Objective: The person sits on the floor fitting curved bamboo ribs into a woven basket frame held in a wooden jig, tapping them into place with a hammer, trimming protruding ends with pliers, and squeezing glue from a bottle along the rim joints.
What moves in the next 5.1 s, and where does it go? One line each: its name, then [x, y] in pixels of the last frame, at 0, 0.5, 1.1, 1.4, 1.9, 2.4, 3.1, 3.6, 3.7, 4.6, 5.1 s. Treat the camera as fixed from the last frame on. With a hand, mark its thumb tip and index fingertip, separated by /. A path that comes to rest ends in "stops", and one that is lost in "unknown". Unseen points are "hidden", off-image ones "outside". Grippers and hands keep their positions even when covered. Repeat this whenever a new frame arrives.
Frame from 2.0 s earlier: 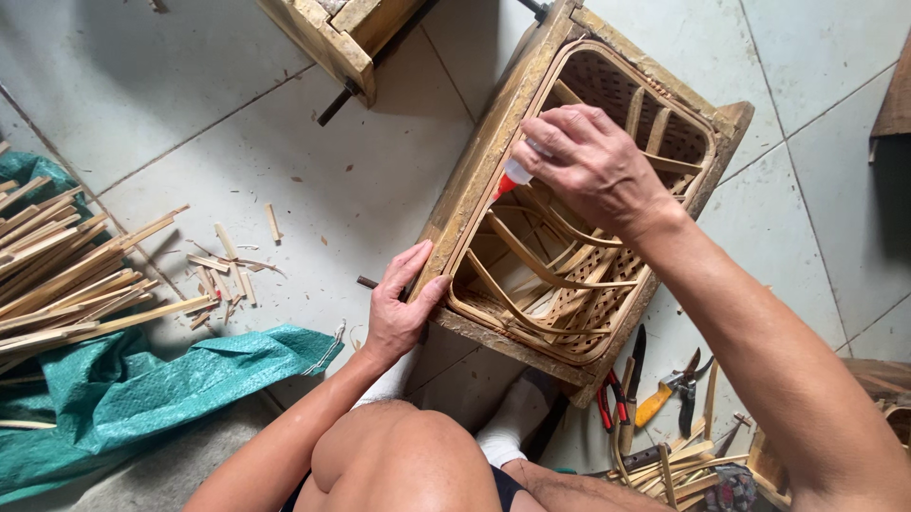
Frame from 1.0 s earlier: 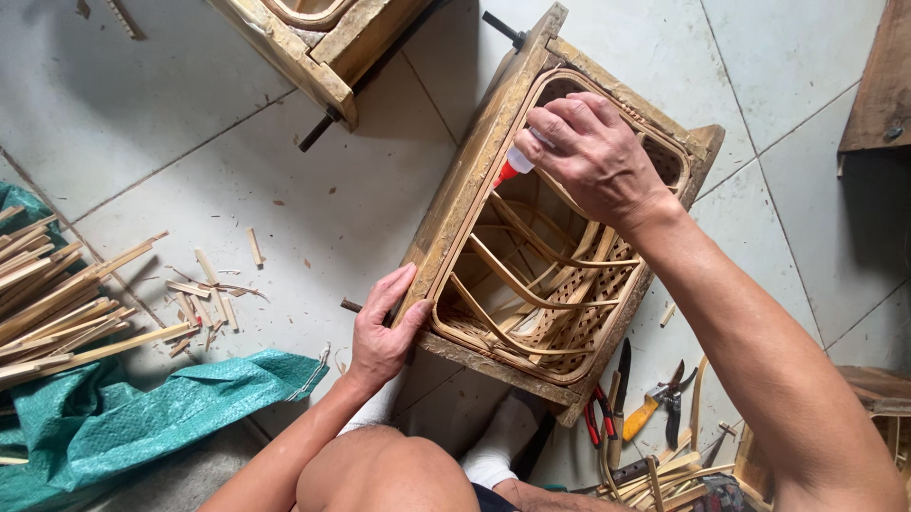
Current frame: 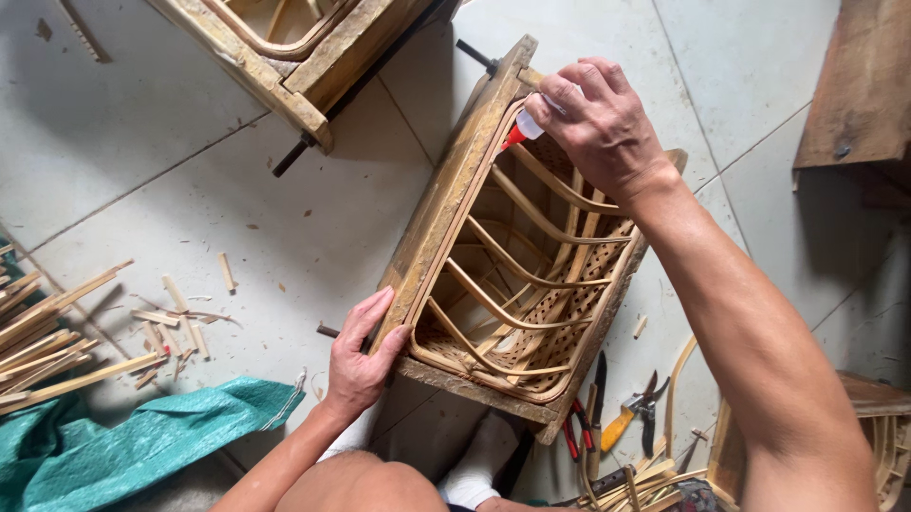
small glue bottle with red nozzle: [530, 124] [550, 97] [566, 75] [609, 141] [596, 141] [608, 152] [624, 174] [646, 190] [643, 190] [681, 214] [674, 229]
left hand: [403, 332]/[389, 293] [401, 334]/[389, 293] [397, 336]/[385, 297] [396, 338]/[385, 297] [395, 338]/[384, 298] [394, 339]/[384, 299] [391, 339]/[382, 300] stops
right hand: [550, 107]/[536, 97] [574, 78]/[556, 70] [589, 54]/[578, 47] [608, 163]/[619, 129] [599, 157]/[609, 126] [610, 168]/[623, 139] [624, 193]/[639, 162] [643, 208]/[660, 182] [644, 208]/[659, 182] [677, 226]/[693, 205] [656, 242]/[672, 228]

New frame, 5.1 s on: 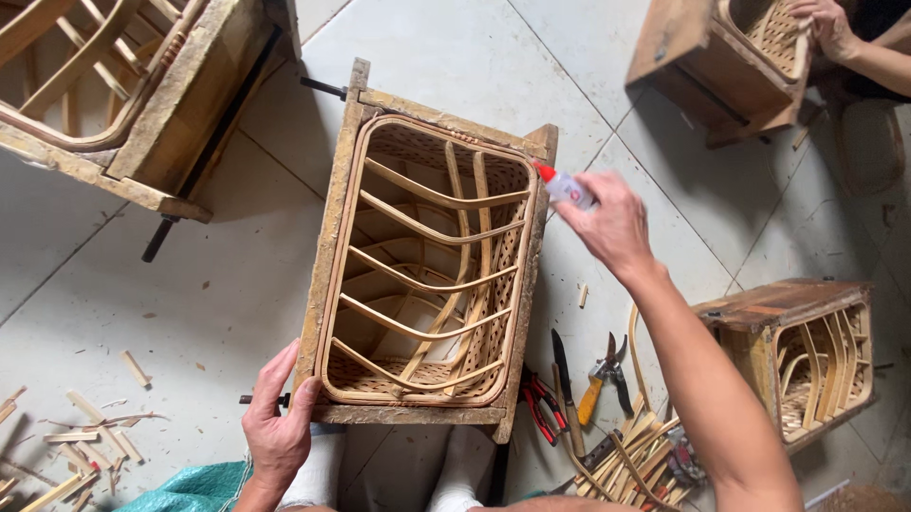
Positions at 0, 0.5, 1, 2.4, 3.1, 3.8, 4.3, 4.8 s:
small glue bottle with red nozzle: [568, 189] [546, 256] [543, 273] [526, 379] [517, 419] [511, 443] [535, 415] [545, 401]
left hand: [315, 380]/[297, 345] [313, 384]/[294, 348] [311, 384]/[293, 348] [311, 382]/[297, 347] [310, 383]/[295, 347] [337, 412]/[316, 381] [363, 423]/[374, 397] [357, 417]/[369, 388]
right hand: [555, 206]/[567, 188] [552, 244]/[532, 248] [545, 258]/[528, 258] [532, 378]/[515, 375] [525, 421]/[507, 412] [513, 445]/[501, 439] [542, 427]/[543, 397] [553, 413]/[551, 384]

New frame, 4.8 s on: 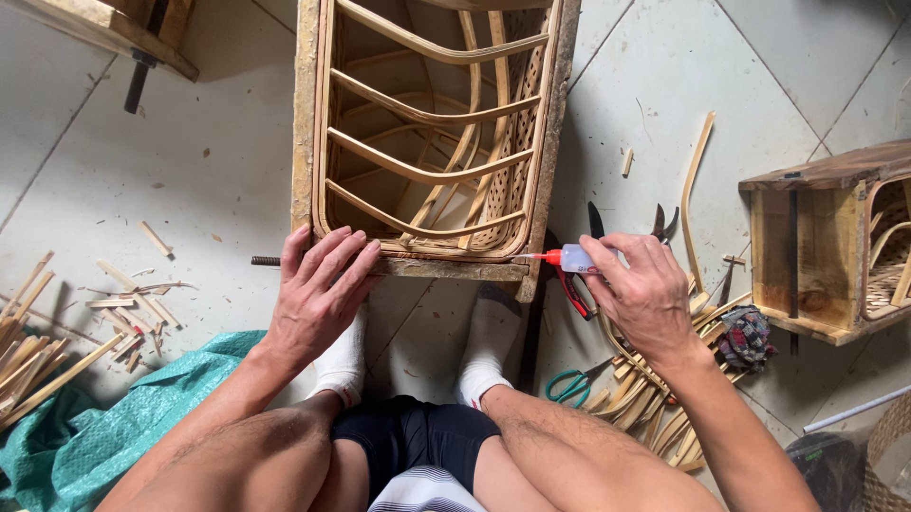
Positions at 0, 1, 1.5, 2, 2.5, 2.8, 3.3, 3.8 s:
small glue bottle with red nozzle: [578, 259] [530, 269] [508, 267] [490, 261] [464, 255] [462, 253] [442, 250] [450, 185]
left hand: [369, 279]/[376, 243] [356, 280]/[382, 247] [355, 276]/[379, 246] [339, 242]/[301, 193] [341, 238]/[305, 189] [337, 229]/[307, 182] [330, 221]/[305, 174] [318, 204]/[304, 167]
right hand: [587, 273]/[585, 238] [538, 288]/[536, 250] [517, 285]/[513, 246] [498, 276]/[494, 240] [476, 272]/[468, 236] [470, 270]/[462, 234] [448, 267]/[440, 231] [459, 203]/[449, 165]

